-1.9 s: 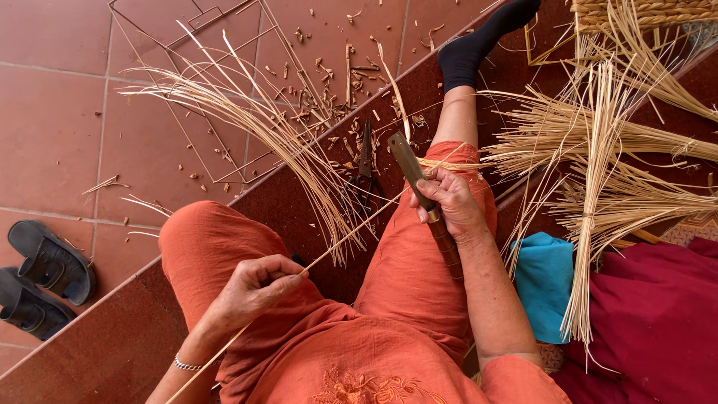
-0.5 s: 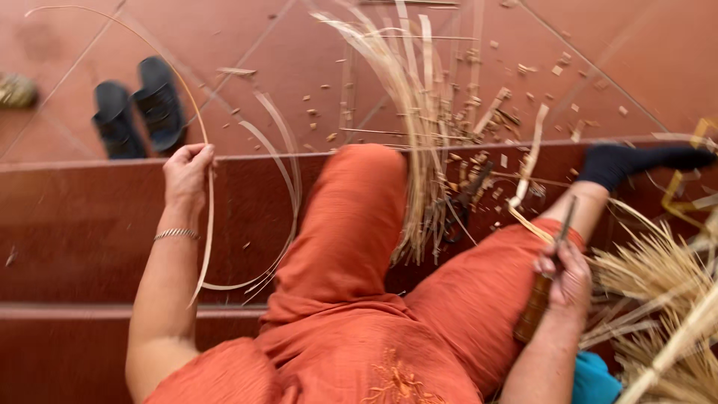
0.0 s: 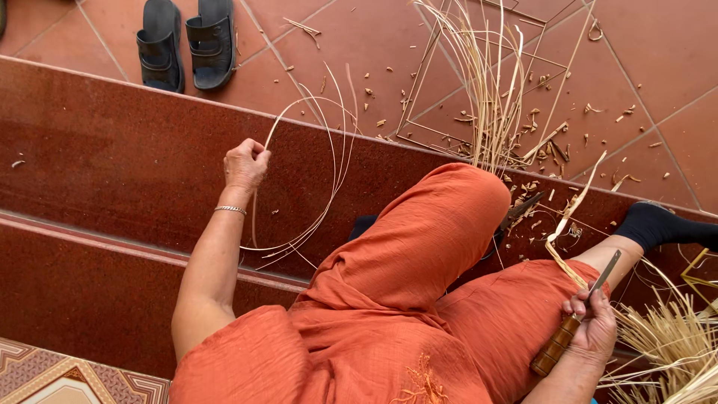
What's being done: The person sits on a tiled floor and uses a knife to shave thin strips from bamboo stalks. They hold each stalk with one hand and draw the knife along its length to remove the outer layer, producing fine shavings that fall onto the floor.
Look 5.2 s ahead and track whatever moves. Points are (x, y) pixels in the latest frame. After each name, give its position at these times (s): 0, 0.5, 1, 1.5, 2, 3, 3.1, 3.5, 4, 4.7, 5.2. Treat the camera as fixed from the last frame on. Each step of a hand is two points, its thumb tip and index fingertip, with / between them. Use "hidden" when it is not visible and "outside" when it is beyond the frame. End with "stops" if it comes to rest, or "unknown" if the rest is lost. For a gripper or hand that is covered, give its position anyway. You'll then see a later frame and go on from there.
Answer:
thin bamboo strip: (273, 126) (301, 168) (339, 171) hidden hidden hidden hidden hidden hidden hidden hidden
thin bamboo strip: hidden hidden hidden hidden hidden (477, 117) (476, 116) (477, 111) (451, 125) (654, 267) (614, 282)
left hand: (272, 145)/(266, 146) (297, 176)/(293, 178) (334, 180)/(329, 178) (513, 167)/(517, 163) (496, 169)/(471, 161) (477, 179)/(473, 181) (476, 177)/(474, 181) (477, 179)/(480, 177) (465, 201)/(467, 198) (557, 283)/(555, 281) (491, 282)/(489, 294)
right hand: (602, 282)/(593, 279) (597, 276)/(587, 274) (596, 278)/(587, 271) (597, 288)/(592, 280) (595, 291)/(592, 285) (594, 289)/(593, 283) (595, 289)/(593, 283) (599, 288)/(595, 281) (601, 285)/(597, 278) (597, 316)/(597, 280) (605, 294)/(611, 272)

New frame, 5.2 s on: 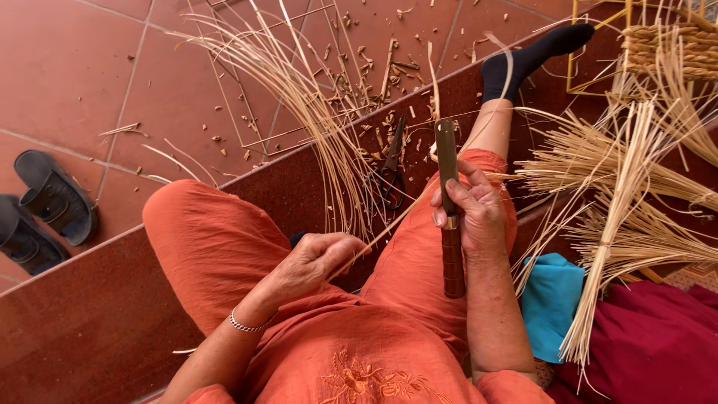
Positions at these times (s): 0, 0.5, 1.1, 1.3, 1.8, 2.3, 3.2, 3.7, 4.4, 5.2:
wooden-handled knife: (450, 210) (410, 245) (385, 264) (386, 263) (411, 243) (399, 258) (400, 248) (427, 236) (398, 264) (405, 266)
thin bamboo strip: (449, 168) (450, 166) (451, 164) (451, 164) (440, 178) (444, 176) (435, 176) (435, 191) (434, 171) (431, 183)
left hand: (352, 246)/(364, 254) (353, 247)/(360, 246) (353, 253)/(359, 251) (351, 255)/(357, 252) (341, 262)/(348, 259) (341, 264)/(349, 262) (329, 276)/(337, 272) (338, 280)/(345, 275) (356, 253)/(366, 249) (350, 260)/(357, 255)
right hand: (453, 182)/(449, 159) (403, 223)/(395, 208) (375, 243)/(367, 236) (376, 242)/(369, 236) (402, 218)/(397, 217) (390, 233)/(387, 228) (393, 223)/(390, 219) (423, 211)/(419, 203) (390, 250)/(387, 211) (395, 240)/(387, 224)

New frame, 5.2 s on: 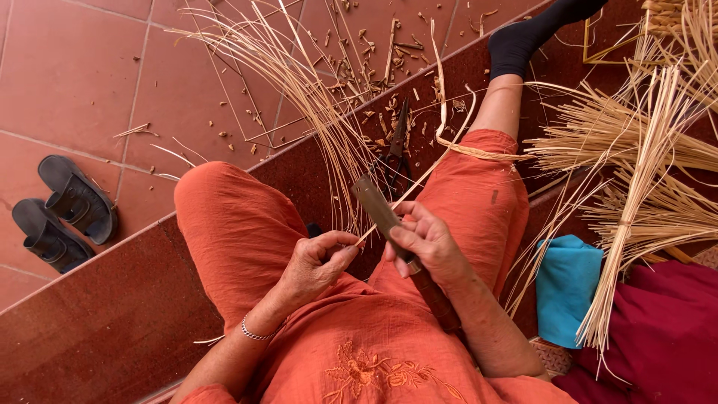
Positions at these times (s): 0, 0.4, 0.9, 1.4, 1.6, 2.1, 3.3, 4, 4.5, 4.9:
wooden-handled knife: (407, 254) (408, 252) (412, 248) (435, 233) (418, 245) (391, 251) (415, 232) (424, 228) (391, 247) (395, 246)
thin bamboo strip: (432, 167) (438, 164) (430, 175) (436, 167) (366, 218) (395, 182) (411, 186) (423, 181) (379, 202) (380, 203)
left hand: (352, 249)/(360, 244) (357, 253)/(361, 248) (352, 262)/(356, 256) (340, 261)/(347, 263) (333, 251)/(346, 263) (334, 256)/(344, 263) (320, 276)/(329, 279) (291, 264)/(311, 273) (352, 228)/(362, 217) (349, 234)/(357, 221)
right hand: (396, 228)/(388, 211) (397, 226)/(393, 219) (403, 220)/(399, 213) (431, 205)/(422, 186) (411, 220)/(399, 194) (377, 226)/(369, 216) (406, 205)/(403, 198) (418, 199)/(416, 187) (383, 217)/(378, 207) (385, 214)/(382, 209)

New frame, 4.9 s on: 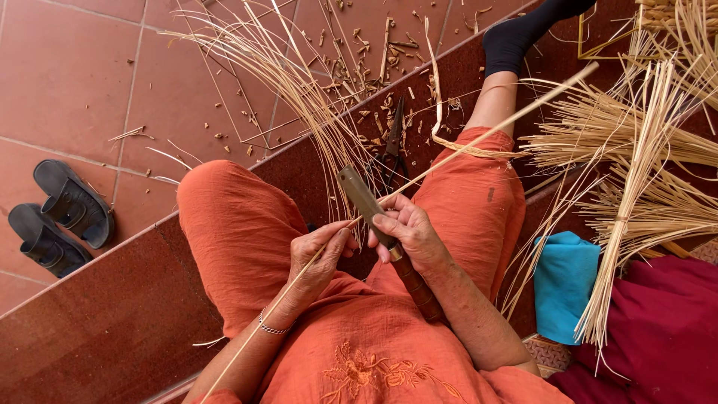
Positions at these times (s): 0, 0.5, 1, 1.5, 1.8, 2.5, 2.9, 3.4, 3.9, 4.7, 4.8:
wooden-handled knife: (392, 246) (415, 225) (436, 218) (441, 214) (410, 230) (426, 219) (450, 209) (449, 208) (422, 221) (385, 250) (390, 245)
thin bamboo strip: (376, 203) (335, 229) (307, 242) (268, 230) (298, 244) (268, 246) (217, 239) (293, 150) (341, 140) (413, 142) (409, 148)
left hand: (345, 234)/(353, 222) (320, 243)/(329, 231) (292, 254)/(300, 242) (253, 241)/(263, 228) (339, 222)/(351, 211) (313, 220)/(328, 215) (287, 204)/(304, 200) (335, 192)/(333, 168) (336, 187)/(345, 187) (346, 244)/(354, 238) (343, 249)/(352, 246)
right hand: (381, 214)/(378, 208) (409, 198)/(405, 192) (433, 187)/(430, 181) (442, 183)/(439, 175) (408, 199)/(404, 191) (426, 187)/(423, 178) (455, 179)/(452, 172) (453, 175)/(444, 162) (421, 194)/(401, 169) (377, 224)/(370, 213) (384, 218)/(377, 208)

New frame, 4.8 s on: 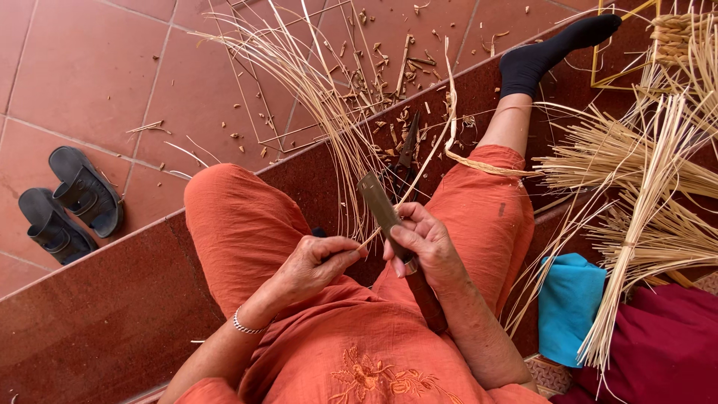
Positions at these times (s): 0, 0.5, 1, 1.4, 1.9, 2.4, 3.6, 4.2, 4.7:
wooden-handled knife: (404, 252) (428, 235) (396, 251) (400, 255) (408, 248) (399, 256) (406, 257) (427, 240) (430, 235)
thin bamboo strip: (429, 159) (441, 178) (410, 192) (415, 197) (416, 198) (411, 210) (410, 212) (398, 224) (393, 229)
left hand: (357, 253)/(365, 251) (318, 282)/(324, 280) (350, 259)/(355, 246) (355, 250)/(359, 248) (345, 258)/(353, 257) (339, 257)/(346, 256) (344, 262)/(351, 258) (330, 274)/(338, 269) (327, 281)/(334, 274)
right hand: (400, 226)/(393, 215) (428, 209)/(423, 195) (392, 226)/(389, 214) (395, 230)/(393, 221) (404, 220)/(401, 216) (391, 229)/(387, 220) (400, 228)/(392, 224) (424, 214)/(418, 215) (428, 209)/(424, 210)

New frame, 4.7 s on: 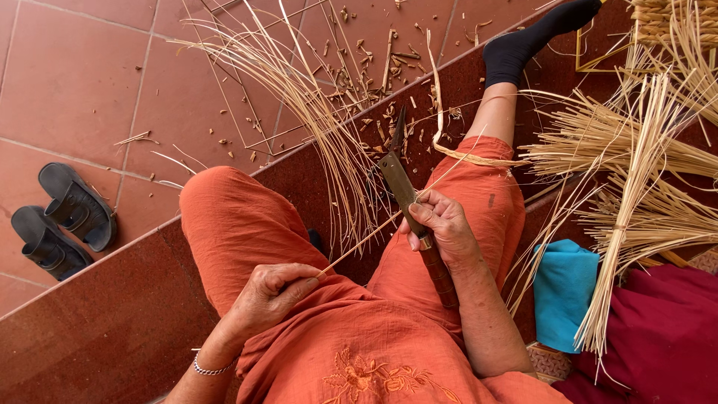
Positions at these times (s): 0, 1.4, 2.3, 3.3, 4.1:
wooden-handled knife: (420, 230) (462, 202) (466, 188) stops
thin bamboo strip: (381, 227) (289, 262) (131, 248) (230, 241) (215, 224)
small bunch of shaved bamboo strips: (183, 165) (183, 165) (183, 165) (238, 245) (223, 230)
left hand: (317, 283)/(325, 275) (241, 290)/(249, 280) (126, 259)/(125, 258) (233, 240)/(228, 237) (217, 209)/(210, 205)
right hand: (416, 205)/(412, 205) (462, 172)/(459, 174) (464, 148)/(457, 138) (449, 148)/(441, 142) (449, 148)/(442, 140)

